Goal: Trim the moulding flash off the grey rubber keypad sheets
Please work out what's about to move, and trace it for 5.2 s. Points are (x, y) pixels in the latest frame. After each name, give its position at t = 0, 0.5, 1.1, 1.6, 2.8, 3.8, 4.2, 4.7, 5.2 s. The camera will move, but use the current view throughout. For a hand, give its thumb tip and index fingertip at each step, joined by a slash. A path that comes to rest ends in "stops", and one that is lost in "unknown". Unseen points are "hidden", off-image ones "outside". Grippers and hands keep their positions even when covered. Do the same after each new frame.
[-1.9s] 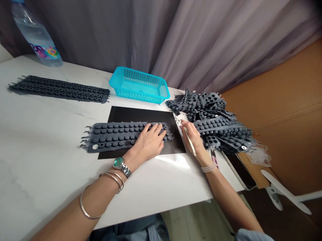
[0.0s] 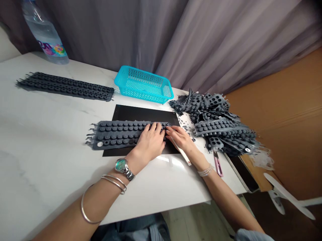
slim white trimming tool: (180, 149) (191, 142) (181, 142) (179, 144) (183, 148) (191, 137) (191, 137) (176, 141) (173, 143)
left hand: (165, 139)/(164, 130) (165, 139)/(164, 131) (165, 140)/(165, 126) (165, 140)/(164, 127) (165, 141)/(165, 128) (164, 140)/(165, 129) (160, 137)/(160, 125) stops
right hand: (168, 137)/(164, 133) (179, 128)/(177, 125) (167, 132)/(164, 127) (166, 132)/(163, 128) (168, 136)/(166, 132) (184, 125)/(181, 122) (179, 126)/(177, 123) (166, 130)/(161, 126) (163, 131)/(159, 129)

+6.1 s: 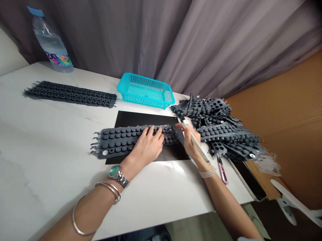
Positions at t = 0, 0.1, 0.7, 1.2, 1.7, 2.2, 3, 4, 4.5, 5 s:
slim white trimming tool: (196, 143) (201, 144) (194, 139) (182, 160) (181, 161) (184, 160) (182, 159) (183, 157) (182, 159) (204, 137)
right hand: (184, 129)/(178, 126) (190, 128)/(180, 127) (177, 131)/(174, 129) (170, 144)/(166, 144) (169, 144)/(165, 143) (169, 144)/(166, 145) (168, 143)/(164, 141) (168, 142)/(165, 140) (167, 142)/(163, 138) (186, 126)/(184, 128)

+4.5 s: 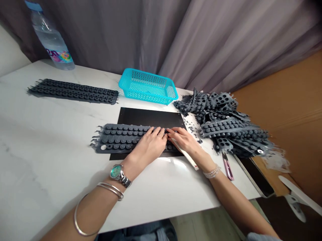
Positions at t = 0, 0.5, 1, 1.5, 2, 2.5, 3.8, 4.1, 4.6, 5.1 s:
slim white trimming tool: (186, 155) (208, 133) (190, 148) (189, 148) (195, 137) (192, 144) (200, 137) (187, 148) (185, 148) (184, 148)
left hand: (164, 140)/(166, 134) (164, 139)/(167, 132) (163, 140)/(167, 131) (162, 140)/(167, 131) (163, 139)/(167, 131) (164, 138)/(167, 131) (158, 130)/(158, 120) (163, 133)/(162, 123) (169, 147)/(164, 132) (170, 147)/(164, 132)
right hand: (170, 138)/(166, 134) (190, 121)/(188, 123) (172, 137)/(168, 133) (170, 136)/(167, 132) (179, 126)/(176, 126) (172, 134)/(169, 133) (182, 125)/(180, 124) (172, 136)/(169, 131) (170, 137)/(166, 135) (168, 136)/(165, 133)

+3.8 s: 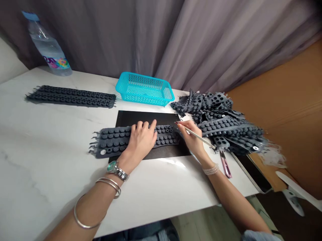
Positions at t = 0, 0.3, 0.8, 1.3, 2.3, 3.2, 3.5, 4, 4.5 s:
slim white trimming tool: (197, 137) (185, 148) (182, 148) (182, 148) (181, 150) (185, 148) (183, 149) (181, 151) (197, 134)
left hand: (156, 132)/(156, 122) (161, 134)/(159, 125) (167, 148)/(162, 133) (168, 147)/(162, 133) (168, 148)/(162, 133) (169, 149)/(163, 135) (169, 148)/(163, 135) (168, 148)/(163, 134) (168, 146)/(165, 130)
right hand: (178, 125)/(177, 125) (169, 136)/(167, 132) (167, 138)/(164, 136) (166, 137)/(163, 134) (166, 138)/(161, 134) (167, 138)/(164, 135) (167, 138)/(163, 135) (167, 138)/(162, 136) (179, 125)/(177, 122)

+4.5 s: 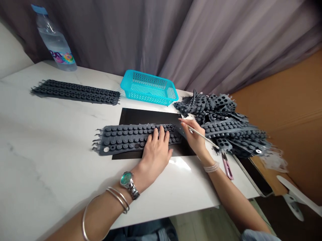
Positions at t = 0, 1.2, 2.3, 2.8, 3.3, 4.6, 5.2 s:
grey rubber keypad sheet: (140, 137) (157, 132) stops
slim white trimming tool: (201, 135) (224, 127) (170, 163) (162, 170) (160, 169) (167, 164) (162, 170)
left hand: (171, 146)/(168, 130) (146, 113)/(146, 110) (141, 157)/(143, 143) (141, 159)/(145, 144) (141, 159)/(145, 144) (142, 160)/(142, 145) (142, 160)/(143, 146)
right hand: (183, 125)/(181, 122) (207, 117)/(201, 122) (153, 146)/(149, 145) (145, 149)/(141, 150) stops

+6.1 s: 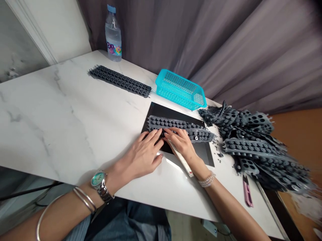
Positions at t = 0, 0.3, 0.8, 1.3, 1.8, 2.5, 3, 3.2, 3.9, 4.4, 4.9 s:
slim white trimming tool: (181, 158) (177, 160) (184, 158) (180, 159) (181, 160) (198, 145) (183, 158) (180, 158) (200, 142) (189, 163) (185, 165)
right hand: (167, 140)/(163, 136) (166, 140)/(160, 137) (168, 142)/(164, 138) (167, 141)/(162, 137) (167, 141)/(163, 138) (184, 129)/(181, 127) (167, 140)/(163, 137) (167, 141)/(162, 137) (186, 126)/(183, 124) (170, 143)/(167, 141) (166, 145)/(163, 142)

